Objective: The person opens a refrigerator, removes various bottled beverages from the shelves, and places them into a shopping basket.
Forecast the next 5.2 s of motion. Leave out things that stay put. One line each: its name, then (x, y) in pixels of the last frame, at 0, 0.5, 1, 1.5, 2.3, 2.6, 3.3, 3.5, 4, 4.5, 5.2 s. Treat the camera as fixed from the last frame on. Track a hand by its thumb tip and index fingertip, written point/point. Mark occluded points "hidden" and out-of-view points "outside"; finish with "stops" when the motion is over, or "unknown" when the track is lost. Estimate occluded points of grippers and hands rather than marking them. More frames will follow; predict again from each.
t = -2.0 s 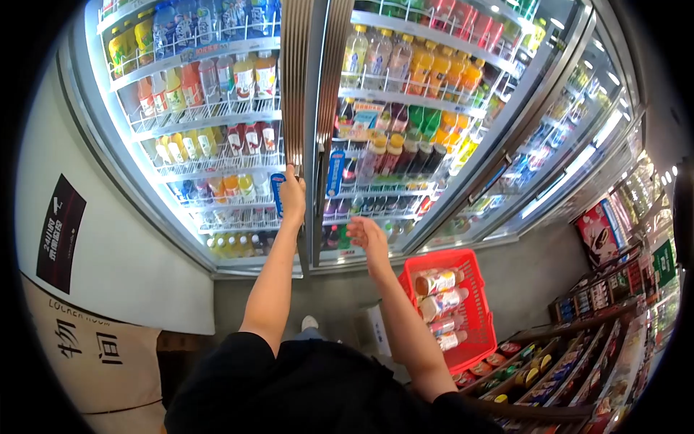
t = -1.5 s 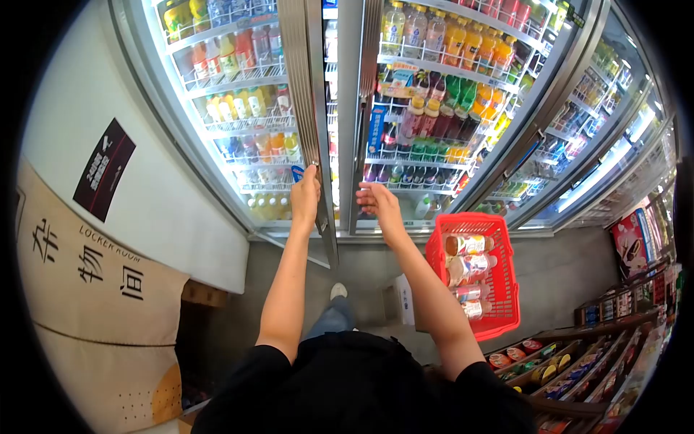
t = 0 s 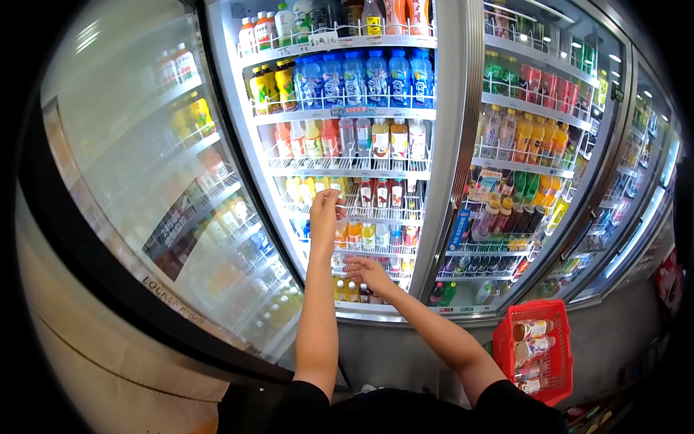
blue Mizone bottle with pink label art: (311, 84) (311, 84) (311, 84) (311, 84) (312, 83) (313, 83) (304, 84) (306, 85) (320, 103) (368, 136) (486, 214)
left hand: (335, 192)/(339, 192) (278, 220)/(283, 220) (302, 135)/(303, 134) (288, 98)/(295, 98) (309, 78)/(308, 79) (315, 83)/(310, 81) (311, 89)/(294, 78) (312, 92)/(292, 75) (309, 99)/(309, 94) (355, 138)/(354, 132) (480, 237)/(475, 211)
right hand: (356, 273)/(344, 262) (334, 229)/(326, 222) (359, 143)/(352, 139) (339, 93)/(336, 91) (318, 83)/(315, 82) (320, 86)/(317, 80) (308, 96)/(312, 76) (309, 96)/(311, 74) (314, 115)/(326, 99) (368, 148)/(378, 132) (484, 228)/(496, 216)

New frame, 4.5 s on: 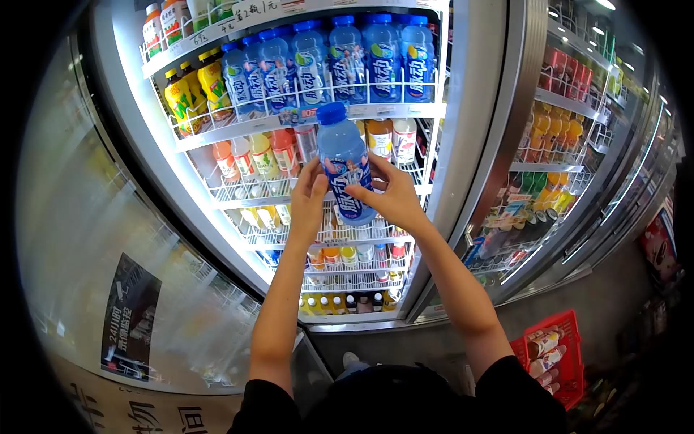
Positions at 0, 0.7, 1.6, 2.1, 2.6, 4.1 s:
blue Mizone bottle with pink label art: (345, 166) (506, 263) (558, 369) (562, 382) (553, 382) (547, 378)
left hand: (324, 174)/(319, 157) (509, 292)/(502, 255) (544, 389)/(557, 362) (556, 396)/(566, 373) (553, 393)/(557, 380) (457, 290)/(444, 283)
right hand: (349, 193)/(361, 156) (518, 286)/(528, 261) (560, 377)/(563, 376) (566, 388)/(568, 388) (558, 385)/(554, 388) (505, 298)/(489, 296)

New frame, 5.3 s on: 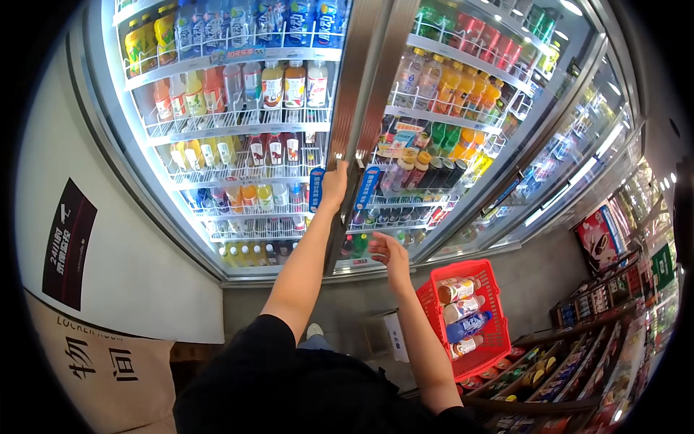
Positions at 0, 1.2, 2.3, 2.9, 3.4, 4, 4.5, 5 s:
glass refrigerator door: (228, 130) (50, 199) stops
left hand: (342, 162)/(346, 178) (333, 356)/(323, 351) (178, 319)/(164, 308) (179, 183)/(181, 174) (186, 130)/(187, 125) (184, 66)/(191, 66) (197, 21)/(197, 19) (221, 26)/(208, 24)
right hand: (388, 237)/(374, 235) (357, 305)/(335, 302) (262, 250)/(244, 251) (243, 189)/(227, 191) (264, 112)/(249, 117) (256, 51)/(247, 53) (219, 25)/(227, 16) (222, 26)/(225, 18)

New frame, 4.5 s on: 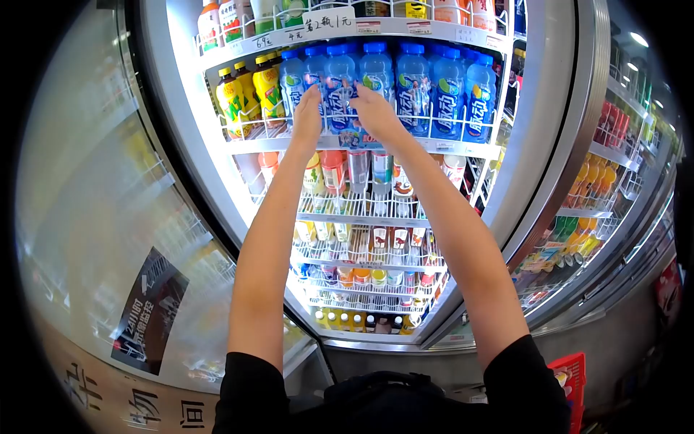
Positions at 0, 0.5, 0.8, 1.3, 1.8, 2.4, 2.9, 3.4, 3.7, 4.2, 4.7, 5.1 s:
blue Mizone bottle with pink label art: (339, 89) (340, 90) (340, 89) (329, 83) (341, 92) (446, 183) (578, 334) (565, 417) (559, 430) (549, 431) stops
left hand: (319, 89)/(316, 84) (354, 101)/(330, 91) (351, 101)/(327, 90) (344, 103)/(316, 83) (359, 121)/(336, 96) (462, 235)/(437, 192) (574, 370)/(579, 341) (561, 433)/(568, 412) (556, 433)/(562, 423) (553, 431)/(556, 426) (561, 430)/(563, 428) (559, 431)/(563, 427)
right hand: (353, 101)/(358, 86) (356, 101)/(355, 88) (358, 100)/(357, 86) (346, 110)/(349, 78) (353, 133)/(365, 85) (449, 245)/(488, 189) (564, 374)/(600, 349) outside/(579, 426) outside (554, 431)/(560, 433) (557, 432)/outside outside/(568, 432)

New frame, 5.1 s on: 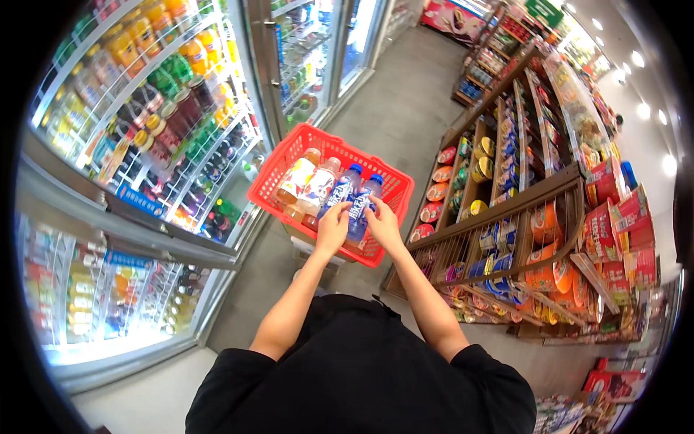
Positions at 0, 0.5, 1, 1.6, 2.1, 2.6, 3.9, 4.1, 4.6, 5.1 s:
glass refrigerator door: (114, 288) (114, 288) (114, 288) (43, 293) (55, 301) (40, 298) hidden hidden hidden hidden
left hand: (346, 211)/(348, 203) (283, 257)/(284, 249) (147, 289)/(144, 279) (87, 221)/(110, 221) (96, 220)/(114, 227) (98, 230)/(113, 238) (127, 387)/(120, 376) (99, 372)/(97, 360) (80, 365)/(80, 355) (72, 362)/(72, 355)
right hand: (366, 210)/(372, 197) (299, 246)/(289, 238) (166, 242)/(159, 241) (132, 228)/(129, 229) (131, 249)/(129, 250) (177, 238)/(172, 240) outside (226, 433)/outside (135, 346)/(124, 345) (84, 302)/(79, 301)

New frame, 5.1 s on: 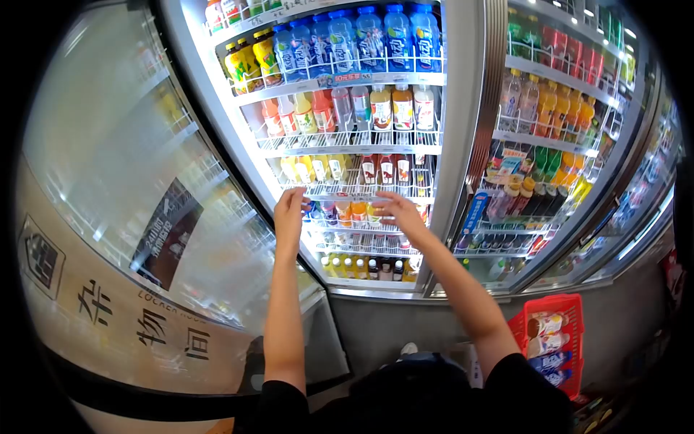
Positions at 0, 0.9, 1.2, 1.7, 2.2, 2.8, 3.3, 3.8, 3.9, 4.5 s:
blue Mizone bottle with lime label art: (343, 43) (343, 43) (343, 43) (339, 41) (335, 39) (329, 38) (336, 59) (358, 110) (372, 121) (519, 226)
left hand: (299, 193)/(306, 192) (309, 71)/(316, 71) (302, 47)/(312, 49) (326, 31)/(338, 37) (325, 38)/(329, 37) (325, 47)/(320, 36) (329, 62)/(325, 47) (346, 109)/(344, 97) (362, 124)/(358, 106) (502, 249)/(500, 220)
right hand: (385, 205)/(376, 195) (368, 72)/(365, 60) (354, 51)/(355, 40) (343, 54)/(352, 45) (343, 50)/(347, 31) (342, 64)/(345, 39) (341, 88)/(358, 58) (355, 135)/(371, 106) (370, 151)/(386, 120) (507, 260)/(534, 231)

